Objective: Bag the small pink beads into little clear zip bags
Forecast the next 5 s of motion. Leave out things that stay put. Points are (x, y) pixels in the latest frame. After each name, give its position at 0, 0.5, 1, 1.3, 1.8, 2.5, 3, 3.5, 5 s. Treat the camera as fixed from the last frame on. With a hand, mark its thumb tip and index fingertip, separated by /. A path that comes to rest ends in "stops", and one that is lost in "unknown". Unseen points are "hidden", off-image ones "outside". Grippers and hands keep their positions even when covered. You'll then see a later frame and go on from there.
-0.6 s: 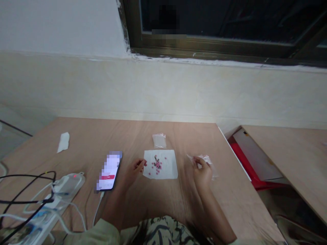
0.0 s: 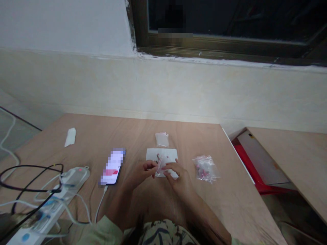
small clear zip bag: (161, 166) (161, 162) (165, 166) (160, 164) (150, 164) (150, 161) (149, 158) (149, 159) (152, 158)
left hand: (159, 169)/(159, 172) (156, 163)/(154, 167) (157, 168)/(158, 169) (152, 165)/(152, 170) (143, 166)/(142, 170) (145, 161)/(143, 162) (144, 157)/(143, 158) stops
right hand: (166, 172)/(162, 171) (166, 163)/(167, 167) (167, 164)/(165, 164) (163, 162)/(163, 162) (159, 165)/(161, 169) (162, 163)/(163, 165) (163, 201)/(157, 194) (151, 196)/(148, 192) (164, 158)/(164, 158)

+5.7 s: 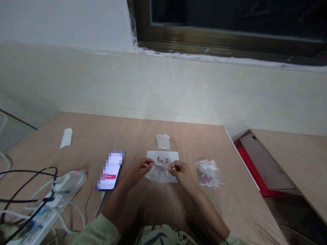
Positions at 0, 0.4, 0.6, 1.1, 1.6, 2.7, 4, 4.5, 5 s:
small clear zip bag: (161, 171) (163, 172) (162, 173) (162, 172) (162, 174) (162, 140) (164, 142) stops
small clear zip bag: hidden hidden hidden (207, 172) (207, 172) (207, 172) (204, 169) (177, 171) (163, 177)
left hand: (151, 165)/(152, 165) (155, 165)/(156, 167) (154, 167)/(155, 169) (159, 166)/(159, 170) (160, 169)/(161, 174) (143, 161)/(144, 165) (148, 165)/(150, 169) (157, 168)/(160, 166) (158, 180)/(155, 182)
right hand: (167, 168)/(170, 171) (171, 166)/(171, 168) (169, 167)/(171, 170) (166, 165)/(166, 168) (166, 169)/(166, 171) (164, 138)/(167, 140) (205, 172)/(204, 169) (184, 169)/(183, 167) (168, 173)/(170, 175)

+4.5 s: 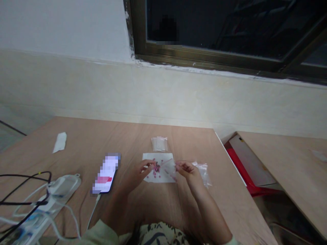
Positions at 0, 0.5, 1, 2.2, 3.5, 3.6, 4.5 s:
small clear zip bag: (171, 168) (158, 174) (157, 176) (153, 169) (148, 168) (148, 167) (153, 166)
left hand: (153, 167)/(156, 165) (153, 177)/(151, 180) (156, 179)/(151, 181) (149, 174)/(147, 169) (142, 171)/(140, 172) (142, 170)/(141, 171) (148, 164)/(145, 163)
right hand: (177, 167)/(177, 165) (163, 170)/(165, 172) (157, 176)/(159, 180) (159, 176)/(162, 180) (158, 172)/(157, 174) (158, 172)/(158, 174) (160, 170)/(160, 173)

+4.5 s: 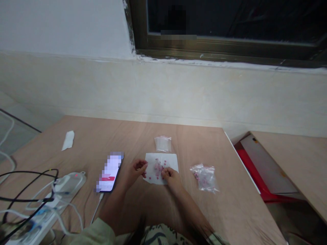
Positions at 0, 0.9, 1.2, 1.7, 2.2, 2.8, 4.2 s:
small clear zip bag: (155, 167) (155, 167) (155, 168) (163, 174) (160, 177) (159, 174) (157, 176)
left hand: (149, 166)/(146, 165) (150, 164)/(147, 164) (149, 165)/(146, 165) (148, 163)/(149, 166) (153, 171)/(153, 173) (152, 168)/(151, 171) (154, 170)/(153, 174)
right hand: (162, 172)/(162, 175) (162, 172)/(163, 174) (163, 172)/(163, 175) (172, 164)/(171, 167) (168, 170)/(168, 175) (164, 169)/(163, 172) (161, 170)/(162, 172)

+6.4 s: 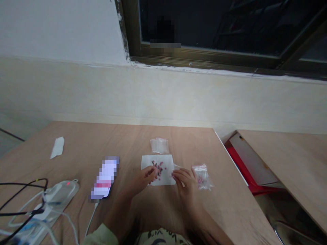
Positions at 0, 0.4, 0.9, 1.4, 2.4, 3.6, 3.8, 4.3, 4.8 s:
small clear zip bag: (174, 171) (157, 175) (157, 179) (157, 180) (156, 170) (145, 172) (146, 169) (150, 170) (152, 170)
left hand: (157, 171)/(158, 177) (154, 177)/(153, 179) (158, 178)/(154, 183) (158, 179)/(155, 184) (150, 170)/(148, 176) (139, 175)/(137, 174) (139, 170)/(136, 170) (144, 168)/(142, 168) (146, 168)/(144, 167)
right hand: (175, 176)/(171, 175) (162, 181)/(158, 180) (156, 173)/(159, 181) (158, 174)/(161, 179) (161, 170)/(158, 172) (157, 175)/(158, 177) (157, 175)/(157, 178) (157, 174)/(158, 176) (157, 173)/(158, 175)

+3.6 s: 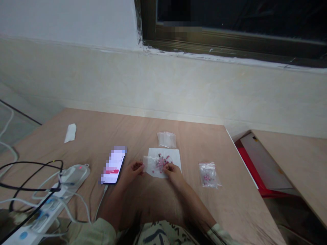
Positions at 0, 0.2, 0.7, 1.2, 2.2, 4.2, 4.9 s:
small clear zip bag: (152, 164) (153, 161) (157, 163) (158, 163) (164, 165) (163, 167) (169, 139)
left hand: (146, 166)/(144, 165) (146, 162)/(143, 161) (152, 160)/(150, 160) (154, 160)/(152, 160) (158, 161)/(158, 165) (155, 159)/(156, 162) (149, 158)/(150, 163)
right hand: (163, 168)/(164, 170) (163, 168)/(163, 171) (164, 167)/(164, 169) (164, 166)/(164, 168) (173, 160)/(172, 161) (169, 168)/(170, 173) (188, 155)/(194, 152)

